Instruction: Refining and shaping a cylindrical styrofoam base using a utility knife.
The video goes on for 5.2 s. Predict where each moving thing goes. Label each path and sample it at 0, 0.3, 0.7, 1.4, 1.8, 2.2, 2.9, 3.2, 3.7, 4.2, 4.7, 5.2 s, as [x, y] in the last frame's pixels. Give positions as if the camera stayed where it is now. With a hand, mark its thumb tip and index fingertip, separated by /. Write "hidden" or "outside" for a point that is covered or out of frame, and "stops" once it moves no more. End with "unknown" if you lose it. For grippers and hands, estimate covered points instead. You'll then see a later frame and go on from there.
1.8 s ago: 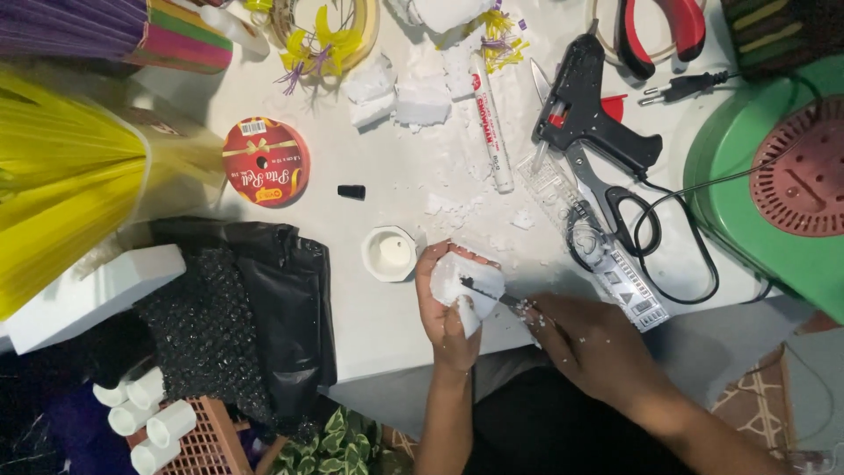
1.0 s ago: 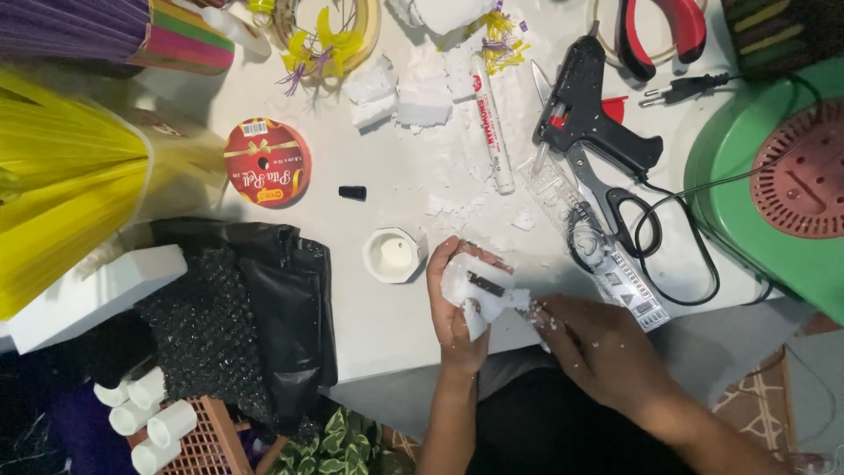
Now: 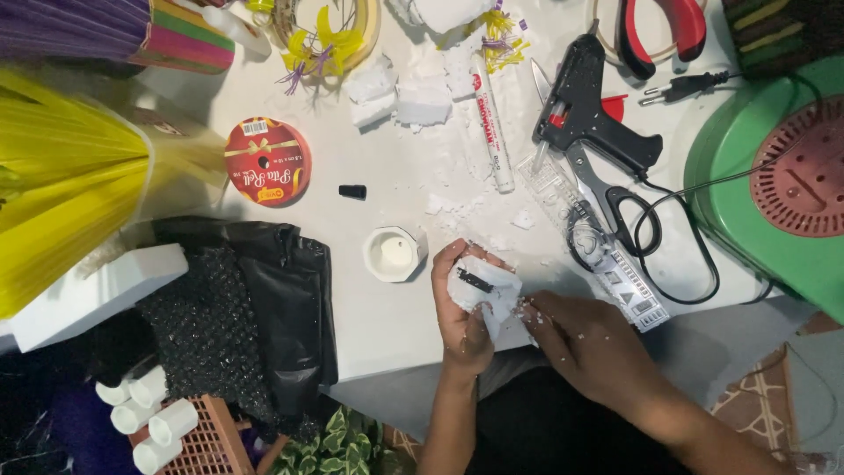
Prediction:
white styrofoam cylinder: [481, 289] [478, 289] [480, 289] [480, 290] [483, 280] [478, 284] [464, 277] [470, 284] [479, 282] [494, 303] [492, 300] [480, 293]
yellow-handled utility knife: [524, 305] [531, 302] [529, 312] [530, 297] [537, 287] [548, 288] [541, 249] [549, 250] [557, 246] [559, 250] [580, 234] [592, 235]
left hand: [480, 304]/[462, 245] [474, 304]/[456, 239] [472, 308]/[455, 240] [479, 309]/[455, 243] [467, 295]/[444, 241] [484, 304]/[481, 265] [490, 271]/[500, 234] [491, 284]/[471, 226] [504, 289]/[456, 220] [536, 290]/[515, 270] [521, 285]/[512, 261] [508, 265]/[482, 237]
right hand: [530, 316]/[542, 333] [539, 312]/[540, 324] [536, 324]/[539, 336] [532, 306]/[539, 322] [547, 285]/[538, 320] [533, 245]/[549, 309] [536, 254]/[563, 266] [544, 255]/[566, 263] [553, 255]/[570, 243] [538, 259]/[545, 271] [548, 255]/[550, 239] [563, 249]/[581, 256]

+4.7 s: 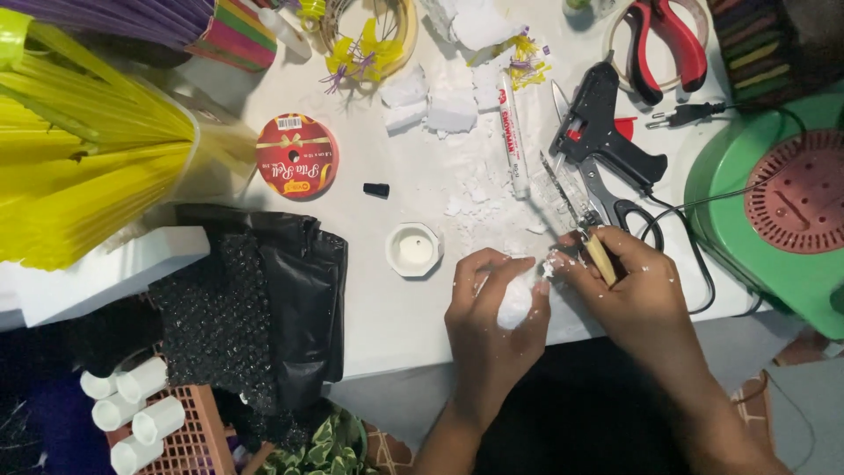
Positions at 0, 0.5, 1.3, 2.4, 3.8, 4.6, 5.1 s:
white styrofoam cylinder: [512, 297] [499, 291] [488, 289] [485, 297] [479, 307] [479, 290] [486, 285]
yellow-handled utility knife: [592, 243] [604, 243] [576, 272] [587, 250] [587, 234] [584, 238] [601, 222]
left hand: [540, 283]/[532, 261] [526, 267]/[505, 237] [504, 268]/[497, 257] [487, 268]/[489, 265] [511, 294]/[509, 268] [503, 275]/[485, 234] [512, 266]/[508, 251]
right hand: [562, 261]/[563, 247] [577, 255]/[592, 263] [522, 300]/[526, 267] [544, 252]/[531, 231] [539, 253]/[540, 213] [535, 254]/[534, 209] [544, 238]/[523, 237]

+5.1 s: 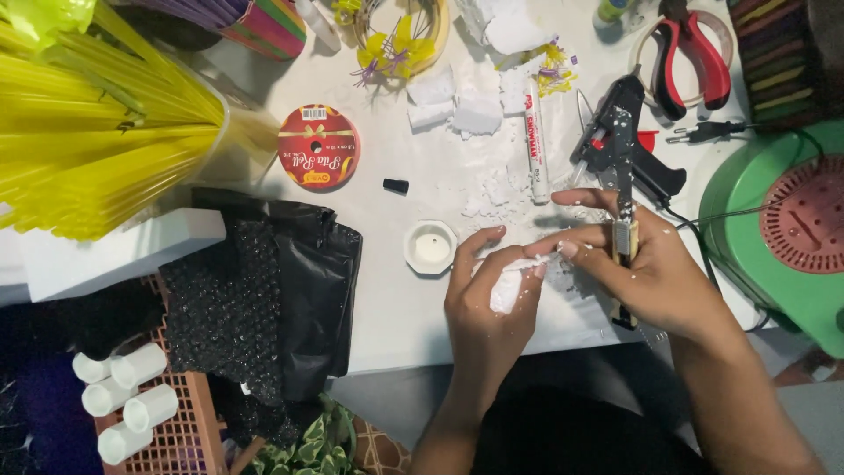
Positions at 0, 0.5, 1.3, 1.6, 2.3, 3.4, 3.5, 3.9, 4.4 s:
white styrofoam cylinder: [506, 286] [485, 292] [470, 279] [516, 263] [432, 250] [424, 253] [421, 255] [432, 252] [431, 251]
yellow-handled utility knife: [624, 231] [661, 236] [521, 228] [532, 238] stops
small white faceted pot: [430, 247] [430, 247] [430, 247] [430, 247] [424, 269] [408, 277] stops
left hand: [533, 269]/[530, 253] [519, 274]/[468, 228] [476, 289]/[438, 252] [503, 291]/[473, 245] [442, 263]/[385, 227] [413, 281]/[386, 231] [411, 280]/[385, 230] [417, 279]/[384, 226] [422, 271]/[385, 230]
right hand: [567, 243]/[544, 241] [587, 255]/[586, 222] [544, 268]/[526, 222] [528, 305]/[545, 230] [468, 269]/[406, 248] [454, 246]/[431, 246] [446, 252]/[404, 239] [476, 244]/[470, 252] [470, 241]/[431, 237]

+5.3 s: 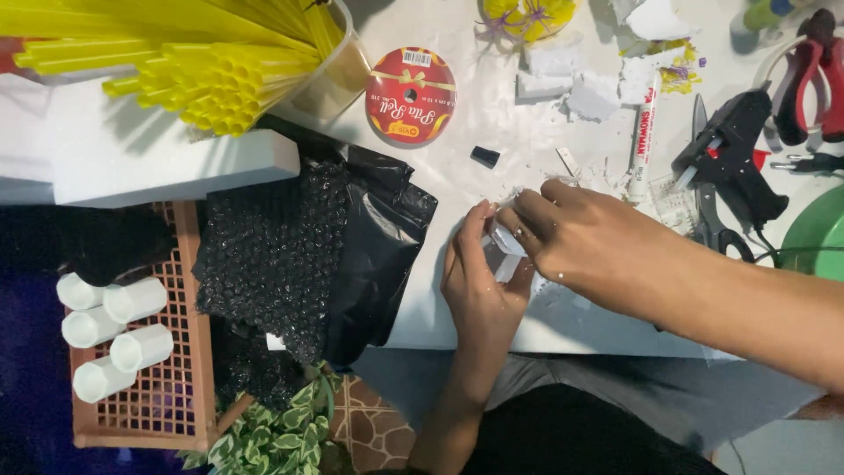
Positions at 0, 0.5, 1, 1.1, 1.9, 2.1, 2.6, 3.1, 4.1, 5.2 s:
white styrofoam cylinder: [517, 235] [514, 238] [602, 229] [615, 222] [640, 212] [638, 214] [619, 237] [611, 215] [609, 205] [599, 209]
small white faceted pot: [504, 256] [497, 251] [557, 232] [570, 225] [607, 215] [601, 220] [594, 233] [584, 220] [596, 208] [583, 206]
left hand: [533, 253]/[486, 204] [505, 242]/[484, 209] [594, 259]/[572, 187] [597, 236]/[587, 183] [606, 187]/[607, 168] [597, 196]/[605, 175] [621, 246]/[612, 194] [601, 211]/[592, 181] [611, 193]/[586, 172] [623, 191]/[586, 169]
right hand: [551, 222]/[513, 211] [491, 250]/[518, 191] [590, 245]/[578, 193] [607, 242]/[592, 186] [663, 196]/[626, 188] [647, 205]/[618, 189] [611, 255]/[608, 214] [614, 212]/[609, 202] [603, 189]/[609, 185] [587, 216]/[589, 173]

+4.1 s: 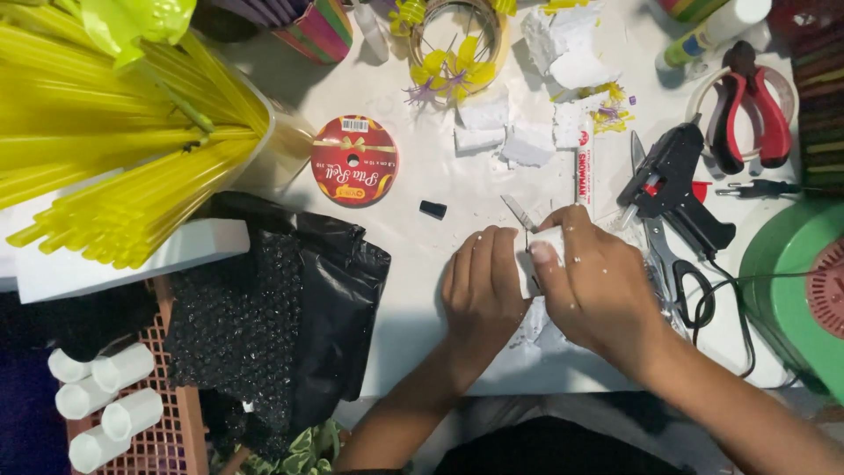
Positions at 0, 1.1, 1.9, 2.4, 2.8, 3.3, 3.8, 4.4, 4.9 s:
white styrofoam cylinder: [549, 252] [538, 257] [535, 281] [531, 276] [543, 295] [532, 277] [544, 268] [548, 277] [542, 258]
small white faceted pot: [525, 265] [511, 265] [518, 285] [509, 281] [512, 296] [500, 281] [507, 276] [511, 281] [503, 270]
left hand: [535, 252]/[511, 231] [542, 251]/[509, 229] [557, 296]/[528, 253] [543, 280]/[516, 243] [568, 323]/[534, 258] [544, 296]/[513, 235] [537, 272]/[525, 236] [550, 283]/[532, 241] [536, 259]/[507, 226]
right hand: [536, 240]/[549, 230] [524, 268]/[527, 220] [536, 294]/[539, 268] [534, 287]/[531, 244] [541, 322]/[536, 279] [522, 305]/[527, 236] [524, 270]/[530, 233] [537, 293]/[541, 249] [526, 254]/[532, 224]

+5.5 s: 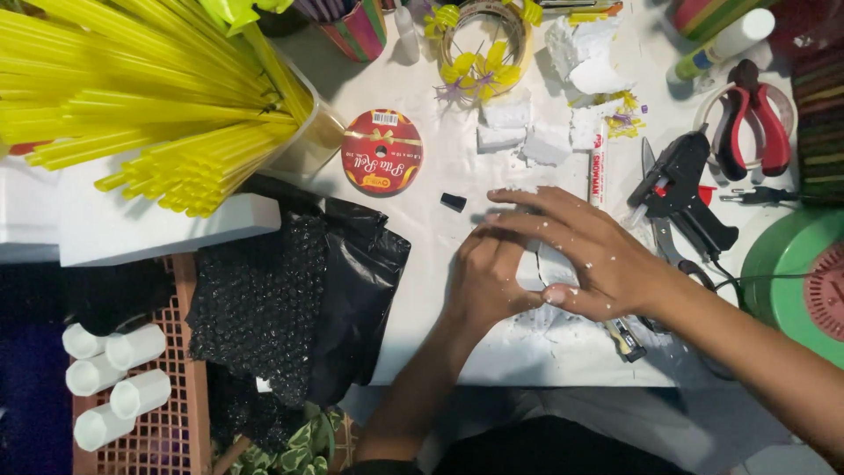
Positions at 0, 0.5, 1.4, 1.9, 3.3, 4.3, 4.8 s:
white styrofoam cylinder: [557, 267] [554, 281] [546, 250] [544, 250] [558, 267] [556, 240] [555, 259]
small white faceted pot: [530, 270] [539, 289] [523, 272] [519, 272] [535, 274] [538, 261] [539, 271]
left hand: [563, 287]/[524, 234] [575, 289]/[526, 246] [560, 287]/[546, 233] [557, 290]/[534, 265] [570, 256]/[539, 235] [528, 229]/[524, 221] [536, 235]/[533, 232]
right hand: [547, 296]/[494, 222] [558, 305]/[494, 247] [622, 221]/[569, 175] [550, 273]/[512, 217] [559, 259]/[563, 241] [550, 230]/[574, 234] [562, 251]/[565, 247]

